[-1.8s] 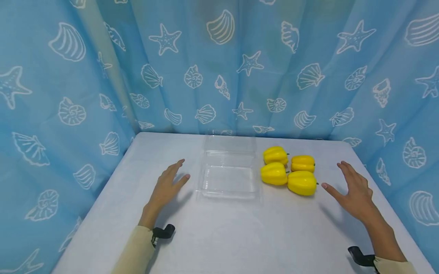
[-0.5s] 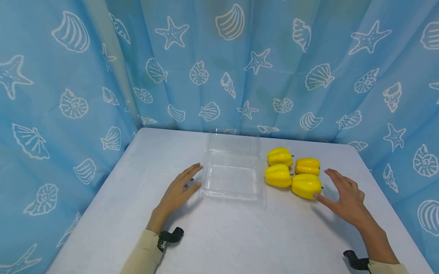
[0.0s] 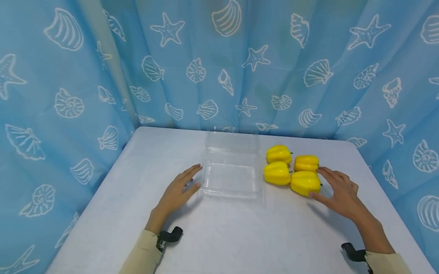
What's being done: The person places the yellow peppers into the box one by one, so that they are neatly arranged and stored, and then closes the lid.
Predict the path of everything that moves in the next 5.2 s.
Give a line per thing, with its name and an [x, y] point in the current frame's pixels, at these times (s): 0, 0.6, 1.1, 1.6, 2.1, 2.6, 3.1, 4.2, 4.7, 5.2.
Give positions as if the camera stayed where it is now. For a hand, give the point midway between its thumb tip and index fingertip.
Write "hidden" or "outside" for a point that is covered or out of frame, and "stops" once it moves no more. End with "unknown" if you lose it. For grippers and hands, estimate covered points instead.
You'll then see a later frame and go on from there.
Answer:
yellow bell pepper: [305, 183] [305, 183] [307, 184] [313, 185] [309, 181] [301, 177] [298, 173] [287, 166] [281, 164] [275, 162]
right hand: [312, 179] [308, 179] [310, 181] [315, 181] [313, 178] [304, 174] [302, 170] [290, 164] [286, 161] [279, 160]

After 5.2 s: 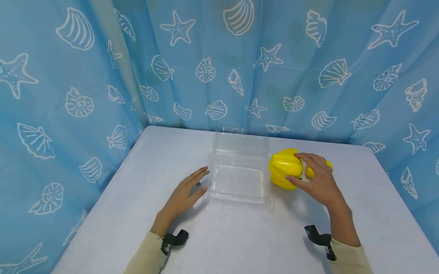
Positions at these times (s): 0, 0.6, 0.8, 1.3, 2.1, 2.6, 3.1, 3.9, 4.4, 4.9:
yellow bell pepper: [286, 167] [279, 166] [277, 166] [270, 164] [262, 163] [257, 163] [251, 163] [243, 162] [237, 161] [231, 162]
right hand: [291, 165] [283, 164] [281, 163] [276, 162] [267, 161] [261, 160] [256, 160] [248, 159] [242, 159] [236, 159]

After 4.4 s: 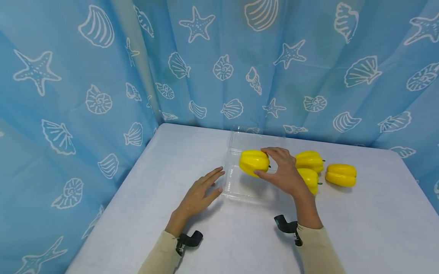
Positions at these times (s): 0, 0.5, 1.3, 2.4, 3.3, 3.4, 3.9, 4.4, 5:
yellow bell pepper: [254, 163] [248, 163] [242, 166] stops
right hand: [259, 160] [253, 161] [247, 164] [247, 165] [247, 165] [249, 165] [264, 163] [292, 161] [307, 168]

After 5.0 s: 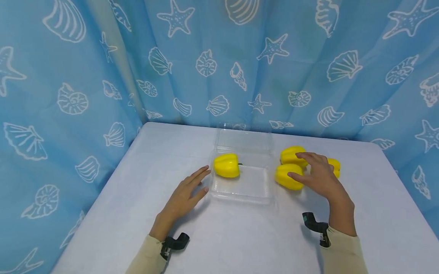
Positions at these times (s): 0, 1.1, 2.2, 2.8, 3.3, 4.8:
yellow bell pepper: [288, 177] [291, 176] [296, 171] [295, 166] [289, 163] [265, 160]
right hand: [292, 164] [294, 170] [300, 166] [300, 162] [293, 160] [270, 157]

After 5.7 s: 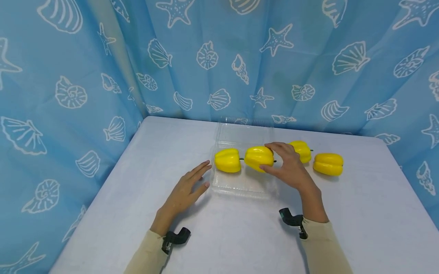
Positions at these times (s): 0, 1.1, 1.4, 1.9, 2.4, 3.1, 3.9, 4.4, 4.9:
right hand: [264, 156] [263, 158] [262, 159] [262, 159] [261, 159] [265, 157] [283, 152] [301, 154] [319, 154]

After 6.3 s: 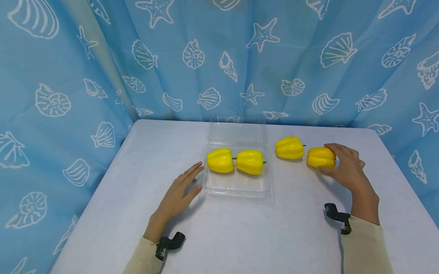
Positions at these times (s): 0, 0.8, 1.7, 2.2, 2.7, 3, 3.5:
darker yellow bell pepper: [321, 158] [321, 158] [321, 157] [318, 156] [312, 156] [309, 156] [300, 157]
right hand: [321, 155] [322, 158] [322, 155] [318, 153] [312, 154] [309, 154] [302, 155]

